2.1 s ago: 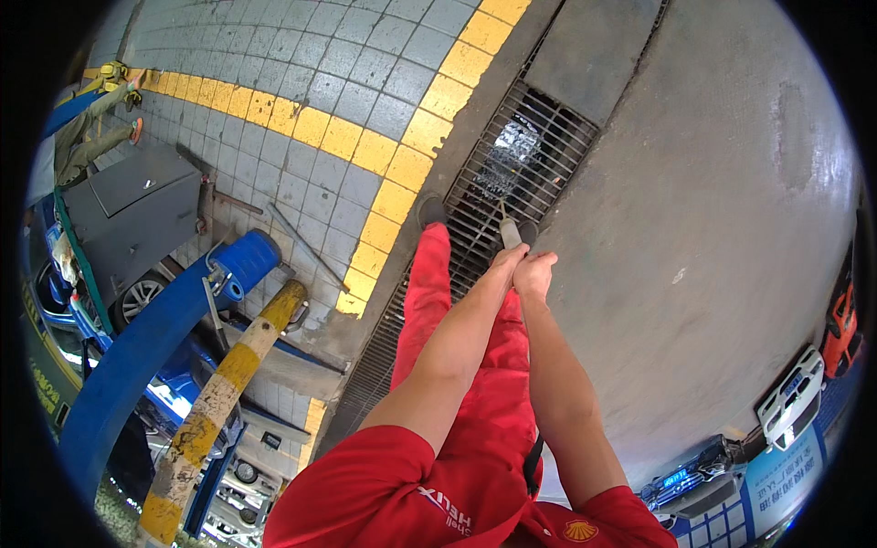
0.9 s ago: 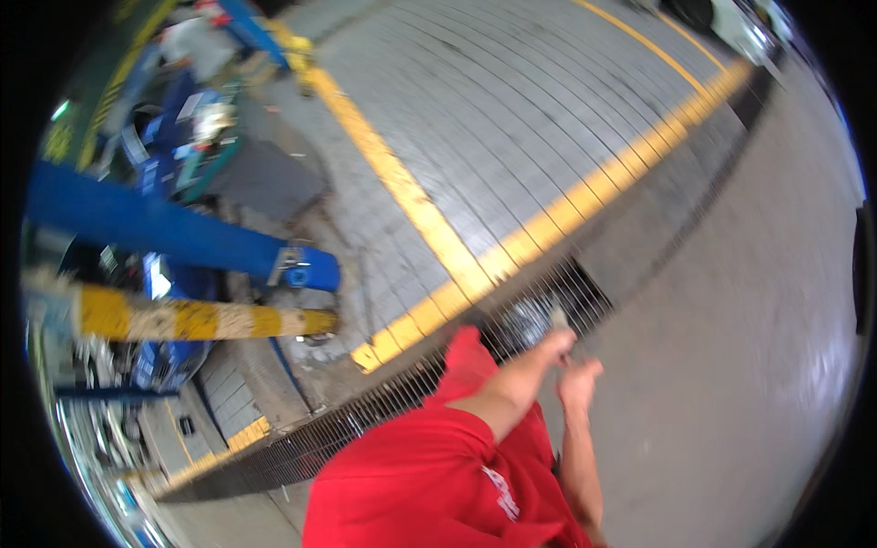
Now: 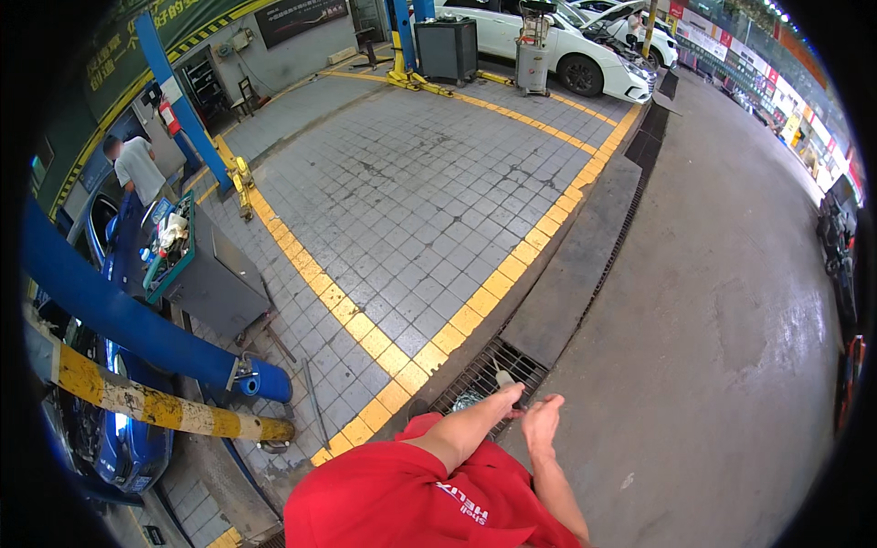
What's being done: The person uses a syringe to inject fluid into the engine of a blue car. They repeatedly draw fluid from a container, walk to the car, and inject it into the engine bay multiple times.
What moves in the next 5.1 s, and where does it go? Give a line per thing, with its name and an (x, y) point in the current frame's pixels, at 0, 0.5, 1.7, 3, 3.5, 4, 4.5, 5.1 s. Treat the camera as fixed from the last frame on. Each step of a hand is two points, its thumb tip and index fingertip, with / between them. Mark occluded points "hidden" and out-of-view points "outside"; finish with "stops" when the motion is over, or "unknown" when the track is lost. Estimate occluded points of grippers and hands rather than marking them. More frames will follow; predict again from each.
large plastic syringe with tube: (506, 382) (518, 397) (510, 398) (407, 215) (337, 154) (282, 139) (256, 129) (225, 142)
left hand: (528, 386)/(530, 396) (535, 403)/(533, 413) (524, 401)/(530, 406) (390, 237)/(395, 232) (315, 187)/(317, 187) (284, 253)/(299, 264) (248, 208)/(249, 220) (221, 180)/(223, 187)
right hand: (542, 406)/(551, 404) (535, 420)/(545, 418) (524, 403)/(535, 402) (378, 256)/(395, 248) (319, 180)/(322, 177) (281, 155)/(280, 157) (254, 144)/(255, 145) (229, 149)/(228, 152)

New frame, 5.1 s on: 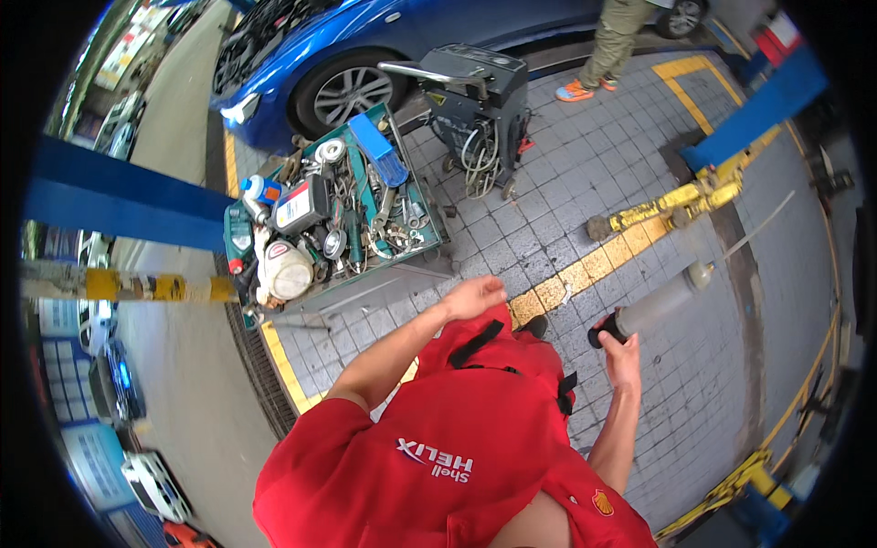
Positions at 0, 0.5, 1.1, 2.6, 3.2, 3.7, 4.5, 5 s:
large plastic syringe with tube: (659, 301) (637, 148) (603, 77) (559, 33) (520, 29) (487, 52) (439, 81) (440, 77)
grey wheeled fluid machine with handle: (476, 99) (476, 99) (480, 69) (481, 117) (474, 86) stops
left hand: (504, 296)/(502, 287) (448, 119)/(448, 124) (402, 88)/(416, 92) (356, 100)/(353, 121) (420, 46)/(407, 48) (541, 63)/(535, 70) (557, 118)/(555, 130) (515, 70)/(506, 74)
right hand: (601, 334)/(615, 310) (611, 189)/(613, 174) (611, 102)/(603, 94) (584, 30)/(570, 32) (548, 23)/(531, 28) (505, 36)/(489, 42) (447, 63)/(428, 65) (473, 67)/(476, 71)

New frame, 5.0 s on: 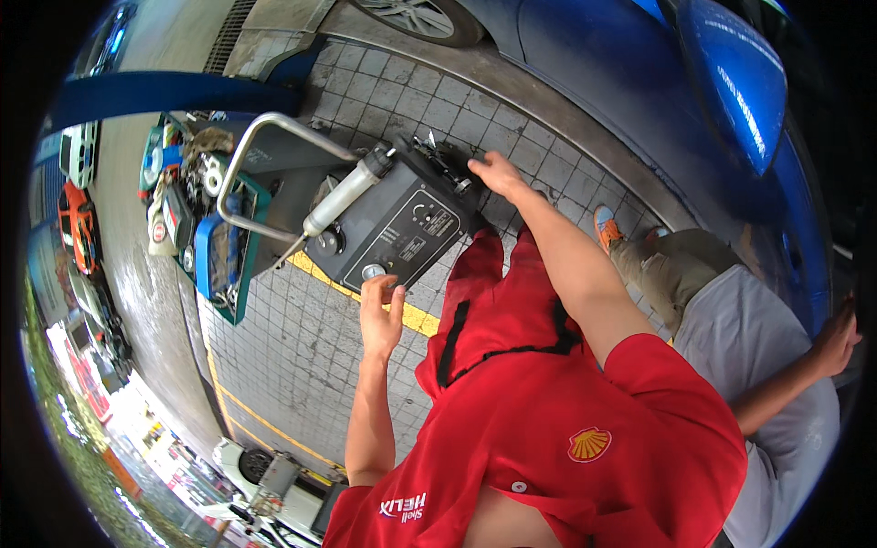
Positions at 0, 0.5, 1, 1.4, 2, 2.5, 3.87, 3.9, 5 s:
round metal adapter cap: hidden (454, 186) (464, 136) (491, 151) (487, 150) (499, 160) (605, 412) (601, 421) (471, 518)
black hose with metal coupler: (458, 156) (458, 156) (446, 127) (469, 141) (473, 137) (464, 134) hidden hidden hidden
left hand: (402, 289)/(395, 279) (443, 220)/(440, 203) (459, 195)/(458, 193) (467, 151)/(472, 157) (475, 145)/(476, 151) (465, 144)/(465, 150) (525, 245)/(518, 253) (533, 254)/(522, 257) (592, 501)/(579, 497)
right hand: (465, 163)/(486, 154) (442, 190)/(460, 185) (457, 143)/(474, 136) (487, 162)/(496, 145) (484, 163)/(490, 134) (492, 167)/(500, 165) (593, 409)/(609, 417) (591, 417)/(606, 426) (479, 515)/(470, 520)

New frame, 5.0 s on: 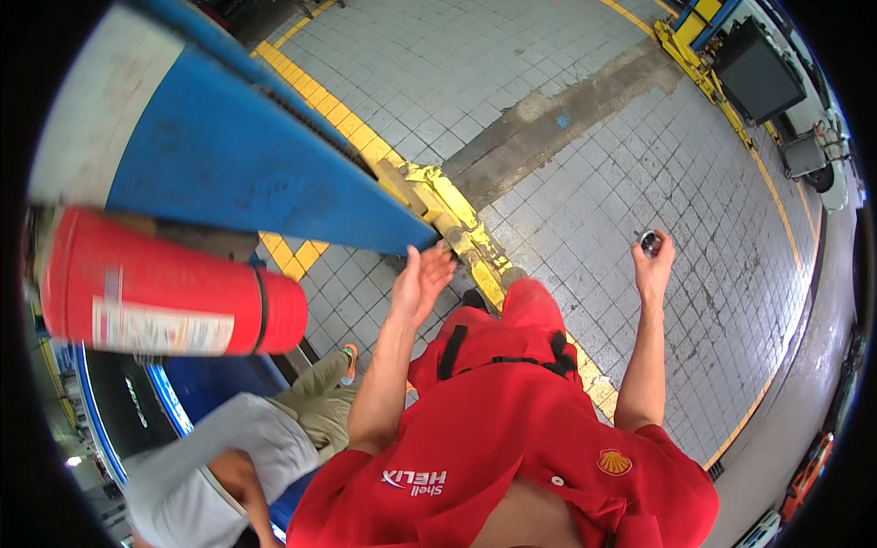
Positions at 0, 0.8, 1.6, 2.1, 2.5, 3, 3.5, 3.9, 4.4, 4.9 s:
round metal adapter cap: (650, 242) (527, 13) outside outside outside outside outside outside outside outside
left hand: (412, 251)/(440, 254) (416, 134)/(420, 141) (315, 35)/(314, 39) (294, 71)/(296, 73) (264, 55)/(266, 57) (226, 18)/(228, 20) (230, 10)/(232, 12) outside outside outside
right hand: (635, 242)/(655, 231) (524, 22)/(528, 8) outside outside outside outside outside outside outside outside

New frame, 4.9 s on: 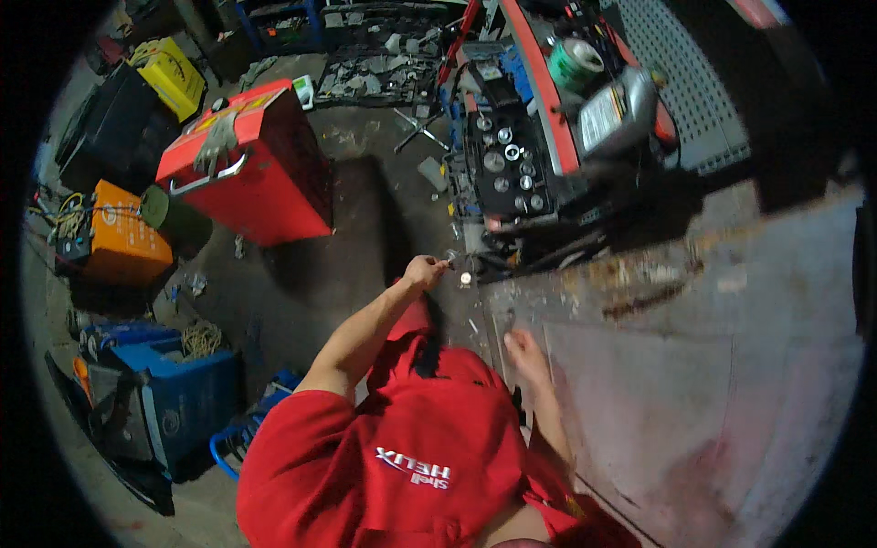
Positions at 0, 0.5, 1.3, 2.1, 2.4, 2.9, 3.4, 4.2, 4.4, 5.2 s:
round metal adapter cap: (451, 259) (502, 158) hidden hidden hidden hidden hidden hidden hidden hidden
left hand: (448, 262)/(443, 271) (507, 164)/(495, 167) (450, 348)/(443, 345) (525, 480)/(519, 469) (529, 544)/(527, 536) outside outside outside outside outside
right hand: (508, 338)/(513, 333) (500, 398)/(496, 402) (471, 441)/(465, 440) outside outside outside outside outside outside outside

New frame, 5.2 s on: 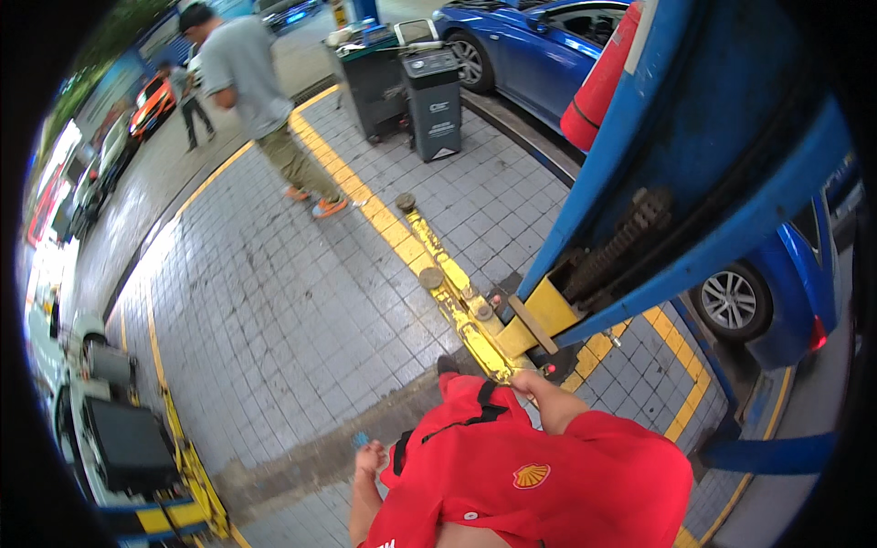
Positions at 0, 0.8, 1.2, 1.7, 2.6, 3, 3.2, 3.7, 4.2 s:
large plastic syringe with tube: hidden (413, 55) (413, 55) (413, 55) (413, 55) (414, 54) (414, 58) (408, 49) (338, 49)
left hand: (367, 447)/(371, 453) (303, 262)/(305, 271) (309, 180)/(310, 188) (279, 182)/(278, 189) (353, 69)/(349, 74) (403, 54)/(403, 51) (409, 60)/(407, 56) (396, 48)/(399, 43) (332, 42)/(338, 38)
right hand: (490, 384)/(498, 389) (451, 257)/(450, 265) (407, 209)/(407, 216) (354, 107)/(357, 108) (381, 80)/(378, 87) (405, 88)/(406, 92) (424, 94)/(422, 100) (419, 55)/(432, 54) (337, 54)/(349, 52)

